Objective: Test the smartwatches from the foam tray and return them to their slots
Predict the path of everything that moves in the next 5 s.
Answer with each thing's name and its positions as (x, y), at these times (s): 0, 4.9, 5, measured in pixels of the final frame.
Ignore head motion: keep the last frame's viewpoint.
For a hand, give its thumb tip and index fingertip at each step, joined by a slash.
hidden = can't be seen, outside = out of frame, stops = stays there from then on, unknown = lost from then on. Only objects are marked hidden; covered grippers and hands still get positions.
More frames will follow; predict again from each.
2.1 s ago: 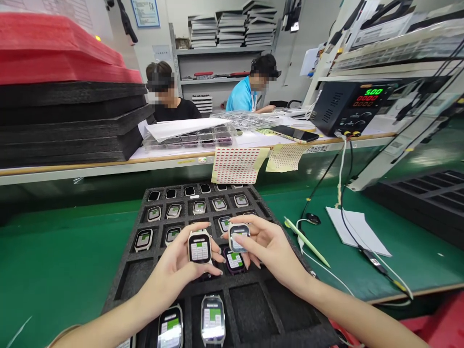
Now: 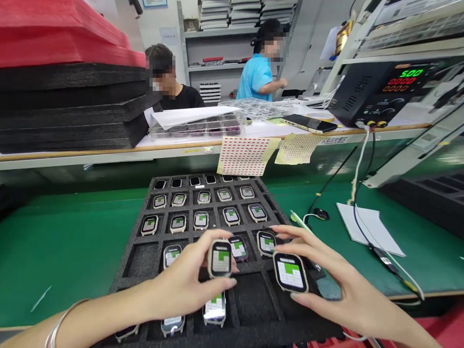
right hand: (289, 286)/(273, 250) (315, 213)/(318, 213) (317, 206)/(318, 209)

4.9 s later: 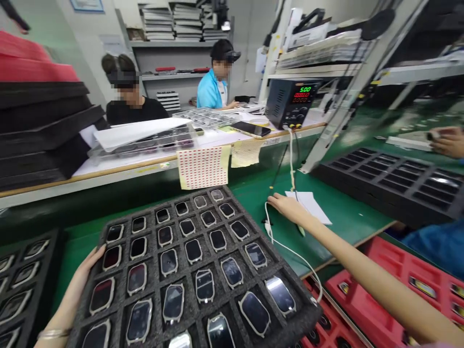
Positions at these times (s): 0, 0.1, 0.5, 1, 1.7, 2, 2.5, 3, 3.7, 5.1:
black charging puck with white cable: (270, 201) (267, 194) (140, 216) (87, 245) (97, 250) (100, 267) hidden hidden hidden (113, 246)
silver smartwatch with dark screen: (115, 232) (115, 232) (115, 232) (116, 224) (123, 228) (128, 248) (113, 260) (114, 266) (107, 266) (109, 224)
silver smartwatch with dark screen: (138, 223) (138, 223) (138, 223) (138, 223) (138, 223) (138, 223) (138, 223) (138, 223) (138, 223) (135, 211)
right hand: (267, 203)/(270, 202) (267, 197)/(268, 199) (164, 229)/(166, 226) (115, 224)/(108, 221) (108, 240)/(99, 228) (123, 257)/(102, 247) (107, 265)/(88, 256) (107, 273)/(90, 256) (104, 275)/(85, 257) (123, 213)/(124, 209)

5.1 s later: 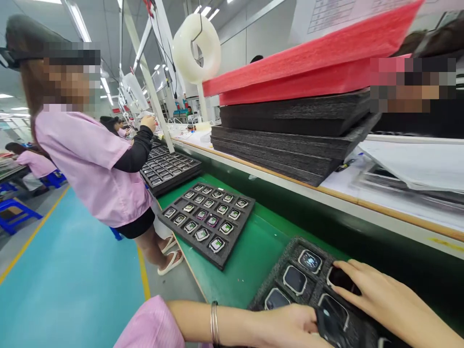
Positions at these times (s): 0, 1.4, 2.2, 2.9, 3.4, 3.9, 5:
black charging puck with white cable: (330, 327) hidden hidden hidden outside outside hidden
silver smartwatch with dark screen: (341, 279) outside outside outside (345, 296) stops
silver smartwatch with dark screen: (401, 330) (401, 330) (401, 330) (401, 330) (406, 337) (410, 344) outside
right hand: (336, 277)/(332, 267) outside/(321, 334) outside/(326, 341) outside/(324, 337) (350, 304)/(351, 280) outside/(394, 332) outside

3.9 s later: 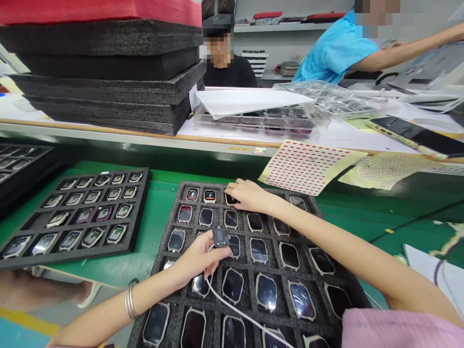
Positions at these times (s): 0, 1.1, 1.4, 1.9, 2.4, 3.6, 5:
black charging puck with white cable: (220, 237) hidden hidden hidden (233, 243) hidden (239, 245)
silver smartwatch with dark screen: (231, 198) (214, 237) (217, 242) (232, 196) (232, 201) stops
silver smartwatch with dark screen: (249, 198) (249, 198) (249, 198) hidden hidden (234, 244) (257, 204)
left hand: (232, 248)/(229, 242) (221, 242)/(212, 249) (226, 243)/(221, 248) unknown
right hand: (236, 203)/(227, 198) (219, 245)/(210, 227) (220, 253)/(211, 233) (228, 210)/(225, 193) unknown

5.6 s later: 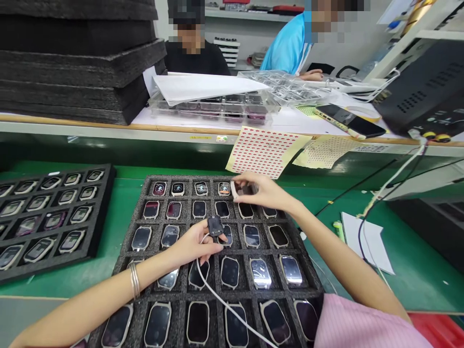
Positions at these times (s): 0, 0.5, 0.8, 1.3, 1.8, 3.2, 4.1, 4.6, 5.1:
silver smartwatch with dark screen: (238, 189) (213, 227) (214, 232) (215, 234) (217, 237) (245, 187) stops
silver smartwatch with dark screen: (260, 186) (260, 186) (260, 186) (260, 186) (260, 186) (264, 187) (216, 233) (217, 237) (218, 239)
left hand: (226, 245)/(222, 232) (223, 233)/(219, 232) (226, 238)/(221, 236) (226, 240)/(226, 236) (224, 244)/(227, 235) (229, 251)/(226, 239) (224, 238)/(220, 239) (225, 242)/(224, 240) (225, 243)/(227, 238)
right hand: (234, 203)/(231, 187) (215, 237)/(208, 220) (213, 245)/(210, 226) (214, 248)/(211, 228) (216, 249)/(214, 230) (263, 192)/(257, 186) (211, 246)/(208, 222) (212, 254)/(210, 225) (217, 249)/(212, 226)

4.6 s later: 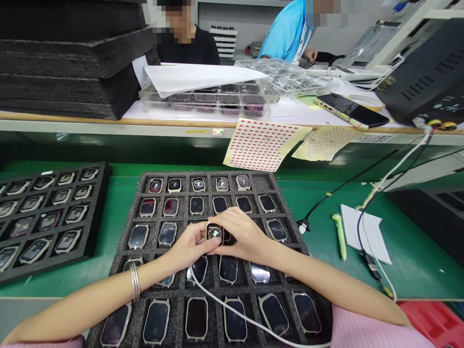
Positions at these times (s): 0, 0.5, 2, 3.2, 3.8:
silver smartwatch with dark screen: (215, 234) (216, 236) (262, 183) stops
silver smartwatch with dark screen: (267, 203) (267, 203) (268, 205) (217, 234) (217, 235)
left hand: (223, 238)/(222, 237) (223, 240)/(225, 234) (230, 245)/(229, 234) (225, 240)/(225, 237) (224, 241)/(224, 237)
right hand: (210, 251)/(207, 222) (215, 246)/(210, 223) (271, 212)/(264, 200) (213, 248)/(211, 227) (213, 249)/(212, 227)

